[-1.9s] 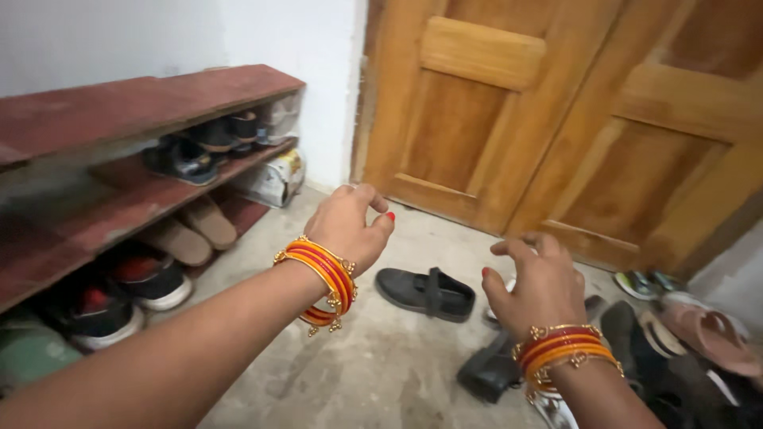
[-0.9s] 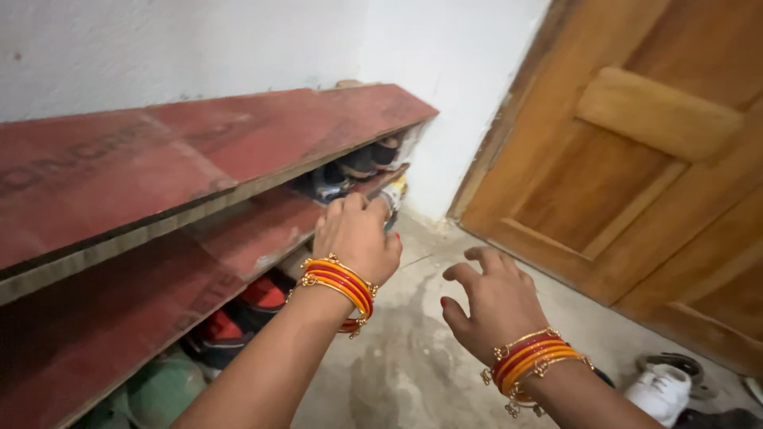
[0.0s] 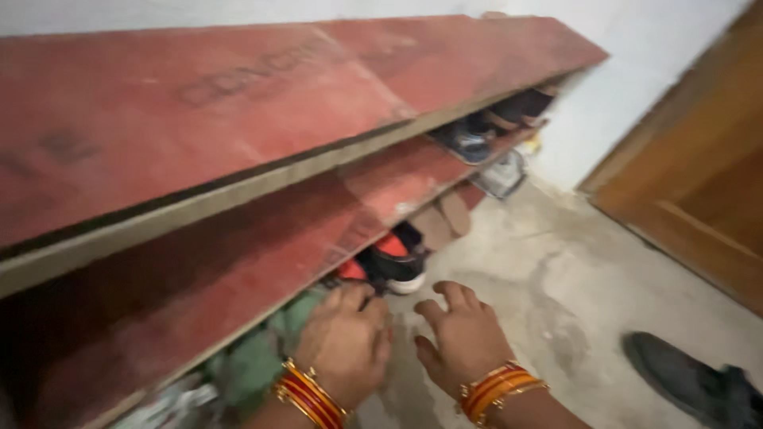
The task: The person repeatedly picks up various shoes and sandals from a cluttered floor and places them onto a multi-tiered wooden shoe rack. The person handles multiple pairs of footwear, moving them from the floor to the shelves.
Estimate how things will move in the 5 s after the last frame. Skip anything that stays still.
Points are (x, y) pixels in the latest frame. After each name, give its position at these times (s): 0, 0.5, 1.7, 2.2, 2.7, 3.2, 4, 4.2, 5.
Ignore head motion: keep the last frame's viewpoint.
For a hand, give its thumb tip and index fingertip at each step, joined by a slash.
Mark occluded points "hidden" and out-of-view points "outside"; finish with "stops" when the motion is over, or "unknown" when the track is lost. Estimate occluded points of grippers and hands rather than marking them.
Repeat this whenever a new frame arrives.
green flip-flop: (292, 324) (292, 324) (292, 324) (326, 316) (329, 328) (385, 340) (673, 427) outside outside
green flip-flop: (248, 367) (248, 367) (248, 367) (250, 350) (254, 350) (318, 343) outside outside outside
left hand: (388, 331)/(385, 310) (324, 367)/(322, 323) (324, 355)/(305, 307) (322, 349)/(309, 313) (326, 351)/(303, 308) (381, 366)/(356, 325) (648, 401)/(586, 327) outside/(696, 353) outside
right hand: (421, 345)/(417, 303) (351, 373)/(346, 321) (347, 380)/(344, 333) (335, 350)/(352, 285) (336, 344)/(357, 303) (398, 350)/(413, 323) (659, 406)/(649, 356) outside/(752, 373) outside

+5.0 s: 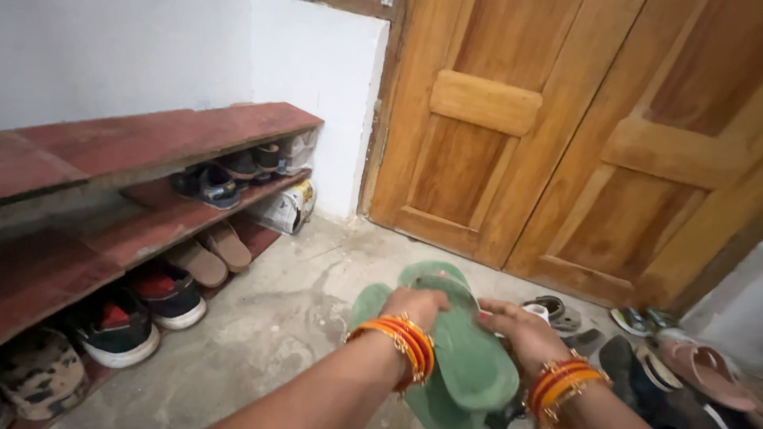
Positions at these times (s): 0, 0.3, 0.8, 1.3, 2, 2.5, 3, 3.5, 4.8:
green flip-flop: (463, 336) (476, 328) (481, 312) (513, 316) (595, 303) (584, 364) stops
green flip-flop: (403, 357) (426, 355) (439, 356) (478, 371) (528, 312) (520, 315) (512, 318) stops
left hand: (447, 299)/(440, 308) (450, 296)/(444, 306) (462, 281)/(454, 284) (501, 284)/(490, 286) (576, 286)/(576, 285) (539, 273)/(530, 275) (524, 269)/(526, 284) (517, 252)/(510, 260) (224, 328)/(218, 330)
right hand: (481, 317)/(473, 306) (497, 306)/(486, 295) (504, 298)/(494, 288) (537, 295)/(521, 297) (626, 296)/(630, 288) (569, 289)/(568, 279) (532, 276)/(530, 267) (538, 252)/(537, 241) (286, 336)/(287, 326)

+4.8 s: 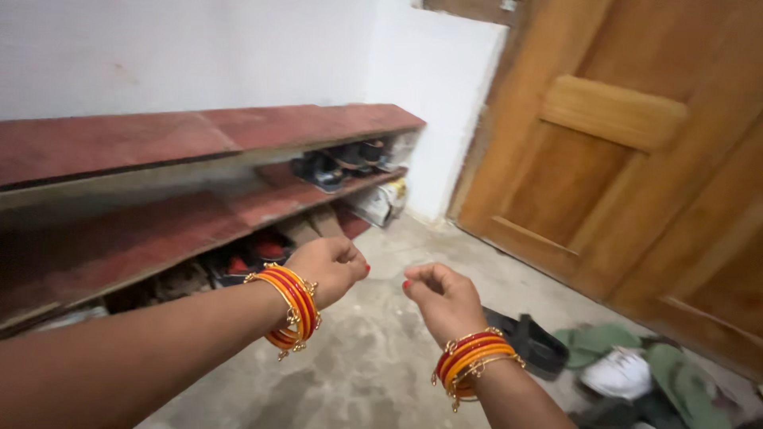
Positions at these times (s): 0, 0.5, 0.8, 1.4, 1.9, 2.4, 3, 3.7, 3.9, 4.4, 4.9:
left hand: (368, 265)/(360, 269) (226, 302)/(224, 300) (161, 334)/(165, 319) outside outside outside outside outside outside outside outside/(143, 427)
right hand: (407, 284)/(406, 278) (273, 287)/(277, 277) (208, 310)/(215, 298) (57, 389)/(53, 373) outside outside outside outside outside outside outside/(176, 406)

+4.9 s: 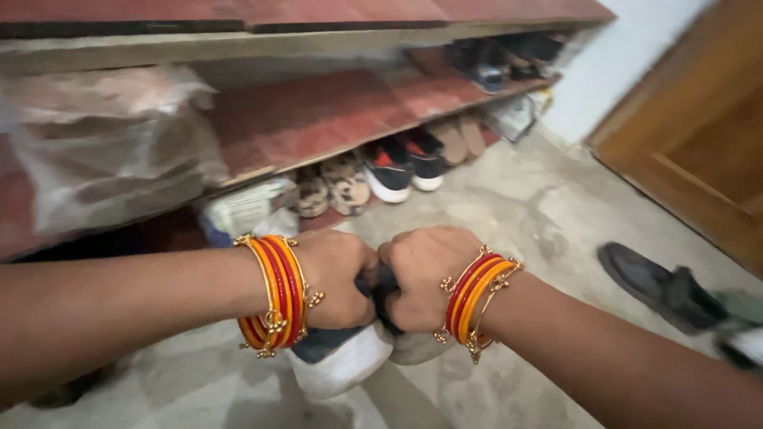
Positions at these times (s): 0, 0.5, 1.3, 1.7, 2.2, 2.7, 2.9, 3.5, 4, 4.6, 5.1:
dark grey sneaker with white sole: (336, 340) (499, 319) outside outside outside outside outside hidden hidden hidden hidden
dark grey sneaker with white sole: (408, 324) (580, 327) outside outside outside hidden hidden hidden hidden hidden hidden
left hand: (368, 317)/(366, 289) (539, 302)/(532, 286) outside outside outside outside outside (612, 256)/(615, 242) (486, 236)/(498, 213) (296, 234)/(315, 207) (181, 215)/(196, 189)
right hand: (402, 302)/(397, 278) (576, 305)/(564, 283) outside outside outside outside outside (659, 249)/(670, 242) (528, 219)/(546, 210) (338, 226)/(349, 203) (204, 230)/(209, 206)

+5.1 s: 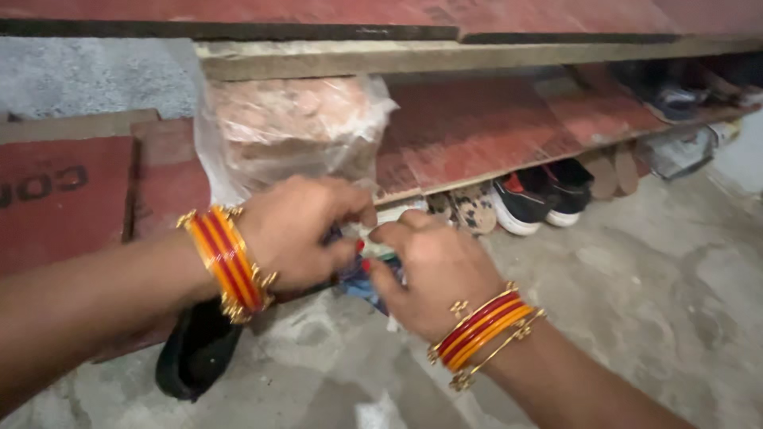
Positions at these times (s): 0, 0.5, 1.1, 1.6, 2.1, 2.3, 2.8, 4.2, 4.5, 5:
black slip-on shoe: hidden hidden (54, 322) (54, 322) (74, 321) (86, 320) (139, 312) (597, 381) (703, 425) outside
black slip-on shoe: (198, 348) (198, 348) (198, 348) (194, 323) (210, 324) (217, 322) (233, 306) outside outside outside
left hand: (352, 249)/(367, 221) (251, 290)/(267, 272) (183, 344)/(192, 311) (129, 370)/(159, 304) (68, 392)/(116, 329) (79, 377)/(132, 326) (133, 395)/(180, 347) outside outside outside
right hand: (374, 271)/(378, 242) (267, 321)/(276, 283) (191, 357)/(203, 316) (177, 417)/(162, 354) outside/(160, 393) outside/(162, 384) (223, 391)/(202, 353) outside outside outside

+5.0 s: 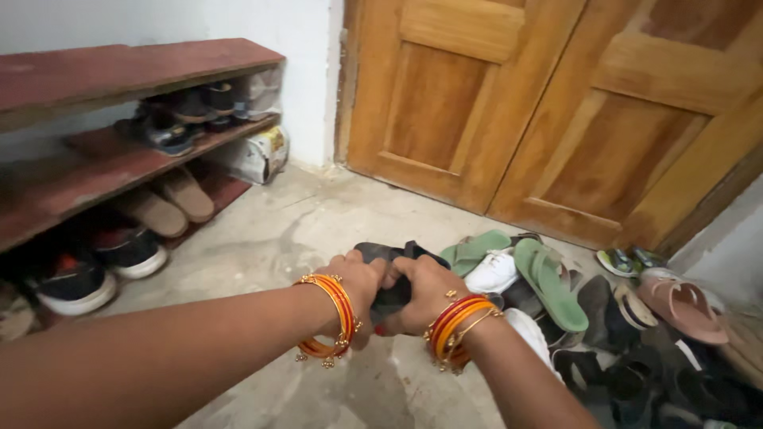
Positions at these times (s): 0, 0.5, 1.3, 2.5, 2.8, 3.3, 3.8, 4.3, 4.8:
black slip-on shoe: (364, 298) (394, 233) (419, 248) (419, 248) (419, 248) (419, 248) (419, 248) hidden hidden
black slip-on shoe: (396, 286) (435, 215) (474, 262) (474, 262) (474, 262) (474, 262) hidden hidden hidden
left hand: (358, 350)/(379, 280) (420, 228)/(405, 194) (410, 203)/(393, 194) (218, 236)/(212, 219) (100, 284)/(100, 258) outside outside outside outside
right hand: (383, 336)/(395, 289) (440, 232)/(451, 204) (405, 214)/(409, 198) (259, 251)/(258, 233) (170, 299)/(174, 277) outside outside outside outside

